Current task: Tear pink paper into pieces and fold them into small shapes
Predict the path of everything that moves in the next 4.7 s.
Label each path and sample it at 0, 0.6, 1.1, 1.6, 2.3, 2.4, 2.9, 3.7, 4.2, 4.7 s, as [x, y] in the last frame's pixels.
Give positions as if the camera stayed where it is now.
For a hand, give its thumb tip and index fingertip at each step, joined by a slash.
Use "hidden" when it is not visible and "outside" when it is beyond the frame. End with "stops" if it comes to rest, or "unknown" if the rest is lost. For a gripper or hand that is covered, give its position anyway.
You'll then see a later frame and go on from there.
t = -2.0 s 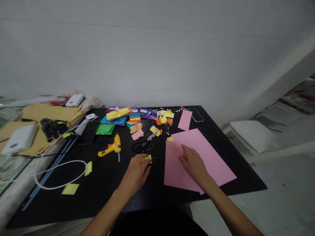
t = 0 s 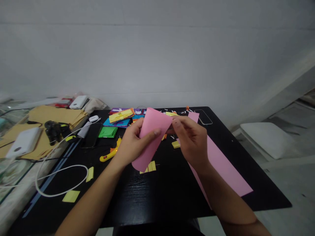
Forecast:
pink paper sheet: [151, 139] [148, 150] [148, 153] [148, 156] [147, 160] [147, 160] [147, 161] [149, 164] [149, 166] [147, 166]
left hand: [160, 130]/[158, 124] [157, 130]/[155, 127] [156, 130]/[155, 127] [155, 130]/[155, 130] [157, 135]/[153, 136] [158, 135]/[153, 138] [158, 135]/[153, 139] [159, 140]/[154, 141] [161, 142]/[155, 145] [161, 141]/[157, 141]
right hand: [172, 121]/[167, 120] [161, 130]/[160, 124] [159, 132]/[159, 127] [163, 132]/[163, 124] [161, 137]/[161, 131] [160, 137]/[160, 132] [160, 138]/[160, 132] [160, 143]/[161, 136] [161, 146]/[162, 139] [162, 146]/[163, 138]

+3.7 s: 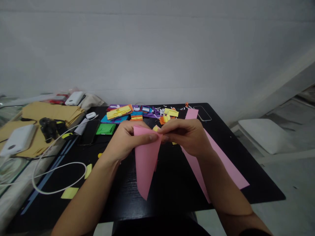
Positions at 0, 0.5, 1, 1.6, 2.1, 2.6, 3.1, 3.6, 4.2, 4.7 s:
pink paper sheet: [147, 161] [147, 163] [145, 163] [144, 163] [144, 165] [150, 156] [151, 156] [151, 157] [157, 159] [159, 153]
left hand: [157, 136]/[152, 138] [159, 138]/[154, 142] [159, 137]/[156, 137] [159, 139]/[155, 139] [160, 141]/[156, 139] [159, 131]/[154, 131] [149, 124]/[148, 128] [148, 123]/[145, 127] [146, 119]/[145, 128] [147, 118]/[148, 122]
right hand: [159, 140]/[160, 132] [159, 143]/[160, 136] [160, 142]/[161, 134] [159, 143]/[160, 135] [159, 145]/[161, 137] [158, 132]/[159, 133] [162, 126]/[162, 128] [162, 127]/[163, 128] [166, 122]/[167, 124] [168, 119]/[168, 120]

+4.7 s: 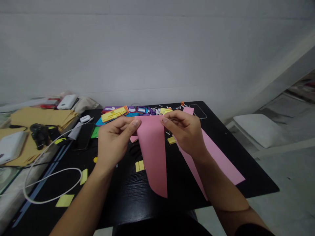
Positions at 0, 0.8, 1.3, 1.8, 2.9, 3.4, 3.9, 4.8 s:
pink paper sheet: [153, 155] [154, 162] [143, 119] [160, 135] [164, 142] [167, 148] [167, 149] [163, 154]
left hand: [140, 120]/[141, 123] [157, 133]/[156, 135] [119, 112]/[117, 113] [146, 126]/[143, 130] [152, 132]/[149, 137] [150, 136]/[151, 128] [150, 138]/[153, 131] [144, 129]/[143, 136]
right hand: [161, 120]/[161, 121] [153, 127]/[155, 129] [172, 114]/[174, 118] [151, 127]/[153, 118] [152, 128]/[154, 120] [150, 133]/[152, 123] [150, 135]/[152, 125] [159, 118]/[161, 126]

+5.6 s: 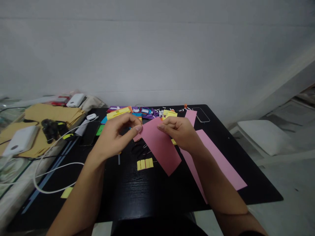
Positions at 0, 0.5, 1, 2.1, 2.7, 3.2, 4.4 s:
pink paper sheet: [161, 146] [160, 183] [150, 190] [150, 186] [151, 187] stops
left hand: [143, 127]/[142, 130] [137, 164]/[135, 170] [131, 180]/[130, 173] [147, 199]/[153, 189] [146, 198]/[152, 188] [138, 197]/[137, 188] [137, 198]/[135, 186]
right hand: [156, 126]/[160, 132] [161, 170]/[163, 175] [164, 191]/[160, 190] [160, 196]/[154, 194] [166, 190]/[160, 177] [172, 187]/[169, 174] [174, 182]/[171, 173]

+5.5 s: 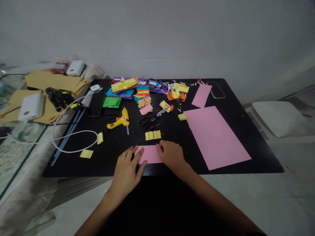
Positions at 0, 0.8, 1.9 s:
left hand: [145, 161]/[143, 149] [155, 151]/[155, 154] [133, 145]/[131, 151]
right hand: [159, 144]/[161, 150] [170, 144]/[173, 151] [167, 145]/[168, 149]

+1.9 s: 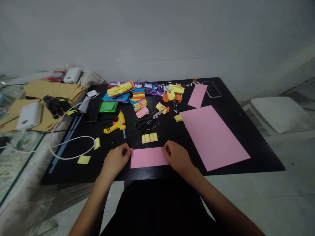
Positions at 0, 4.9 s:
left hand: [131, 149]/[129, 155] [191, 210]/[208, 206]

